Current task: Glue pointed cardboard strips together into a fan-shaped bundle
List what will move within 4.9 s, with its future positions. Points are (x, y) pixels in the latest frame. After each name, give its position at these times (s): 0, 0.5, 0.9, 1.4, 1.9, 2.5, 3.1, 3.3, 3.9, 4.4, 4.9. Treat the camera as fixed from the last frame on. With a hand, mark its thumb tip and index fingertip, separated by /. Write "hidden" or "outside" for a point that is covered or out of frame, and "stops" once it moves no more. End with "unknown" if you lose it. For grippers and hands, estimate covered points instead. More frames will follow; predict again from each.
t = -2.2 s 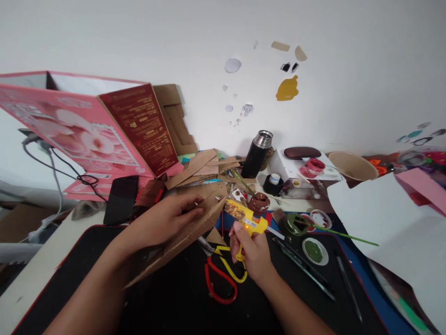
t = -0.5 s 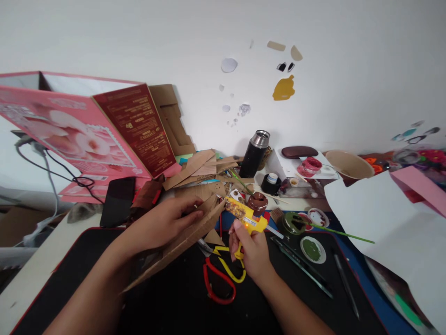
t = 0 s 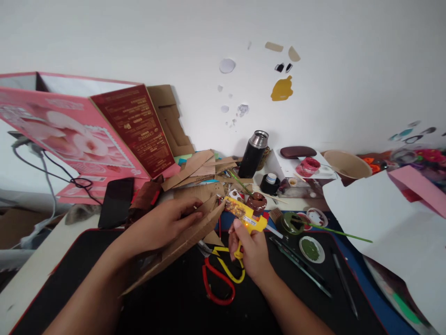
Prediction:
yellow hot glue gun: (247, 219) (248, 219) (249, 218) (247, 219) (245, 220) (246, 220) (245, 221) (244, 221) (243, 220) (242, 221) (216, 236)
bundle of pointed cardboard strips: (182, 238) (183, 239) (183, 238) (182, 238) (181, 239) (181, 239) (181, 239) (181, 239) (180, 238) (179, 238) (146, 217)
left hand: (203, 212)/(204, 218) (204, 213)/(206, 218) (203, 213)/(205, 218) (203, 212)/(205, 216) (203, 211)/(204, 215) (202, 212)/(203, 217) (203, 212)/(204, 216) (203, 211)/(205, 212) (203, 209)/(204, 212) (203, 208)/(203, 211) (161, 182)/(161, 186)
right hand: (235, 217)/(229, 237) (236, 216)/(230, 235) (237, 215)/(231, 234) (235, 217)/(229, 236) (233, 218)/(227, 237) (233, 218)/(228, 238) (234, 219)/(229, 239) (232, 219)/(228, 239) (230, 220)/(226, 240) (230, 221)/(225, 239) (202, 244)/(206, 254)

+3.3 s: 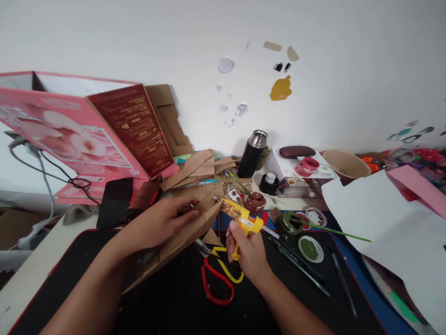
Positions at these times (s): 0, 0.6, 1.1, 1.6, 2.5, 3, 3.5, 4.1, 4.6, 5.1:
yellow hot glue gun: (243, 221) (242, 220) (241, 220) (214, 237) (145, 274) (146, 298) stops
bundle of pointed cardboard strips: (179, 239) (178, 238) (178, 238) (144, 218) (106, 223) (172, 234) (200, 239) (206, 244) (208, 245) (208, 250)
left hand: (202, 211)/(204, 212) (201, 209)/(202, 212) (202, 209)/(202, 211) (159, 182)/(159, 186) (108, 184)/(119, 187) (177, 199)/(184, 192) (203, 209)/(207, 197) (211, 211)/(207, 213) (213, 213)/(213, 210) (212, 215)/(216, 206)
right hand: (231, 219)/(227, 239) (229, 220)/(225, 240) (228, 221)/(224, 239) (201, 244)/(204, 254) (141, 288)/(153, 269) (192, 236)/(193, 235) (219, 205)/(220, 213) (221, 215)/(223, 217) (222, 215)/(224, 217) (227, 212)/(225, 219)

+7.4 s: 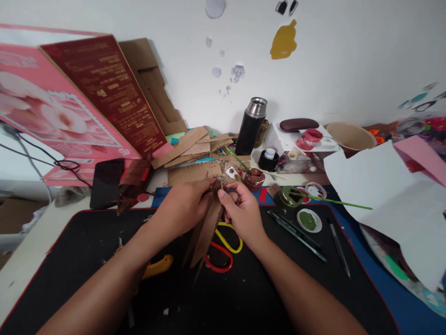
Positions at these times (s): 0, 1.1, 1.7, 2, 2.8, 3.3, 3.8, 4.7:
bundle of pointed cardboard strips: (206, 231) (206, 234) (206, 235) (206, 236) (206, 236) (203, 238) stops
left hand: (209, 192)/(217, 190) (212, 193)/(218, 193) (213, 195)/(217, 196) (213, 195)/(216, 196) (213, 197)/(218, 196) (214, 196)/(218, 195) (214, 197)/(218, 196) (215, 199)/(219, 201)

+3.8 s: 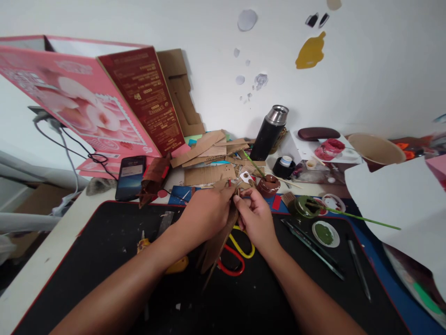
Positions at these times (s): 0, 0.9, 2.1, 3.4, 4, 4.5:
bundle of pointed cardboard strips: (217, 238) (219, 241) (227, 202) (229, 208) (201, 238) (209, 256)
left hand: (230, 200)/(233, 199) (231, 201)/(233, 204) (230, 206)/(238, 187) (231, 209)/(237, 173) (232, 209)/(241, 193) (255, 222)/(254, 223)
right hand: (232, 194)/(239, 201) (235, 191)/(242, 202) (237, 190)/(240, 198) (239, 189)/(239, 198) (247, 191)/(241, 197) (246, 195)/(237, 202)

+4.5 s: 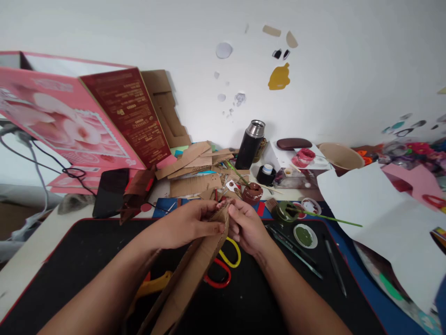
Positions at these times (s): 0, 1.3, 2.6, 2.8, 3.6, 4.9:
bundle of pointed cardboard strips: (192, 268) (187, 253) (210, 241) (210, 242) (209, 241) (203, 253)
left hand: (235, 230)/(236, 231) (218, 210)/(213, 202) (218, 201)/(220, 202) (218, 202)/(221, 204) (216, 201)/(224, 197) (215, 203)/(226, 201)
right hand: (228, 204)/(220, 211) (234, 194)/(227, 207) (224, 200)/(228, 207) (224, 200)/(229, 208) (223, 200)/(228, 209) (219, 205)/(228, 211)

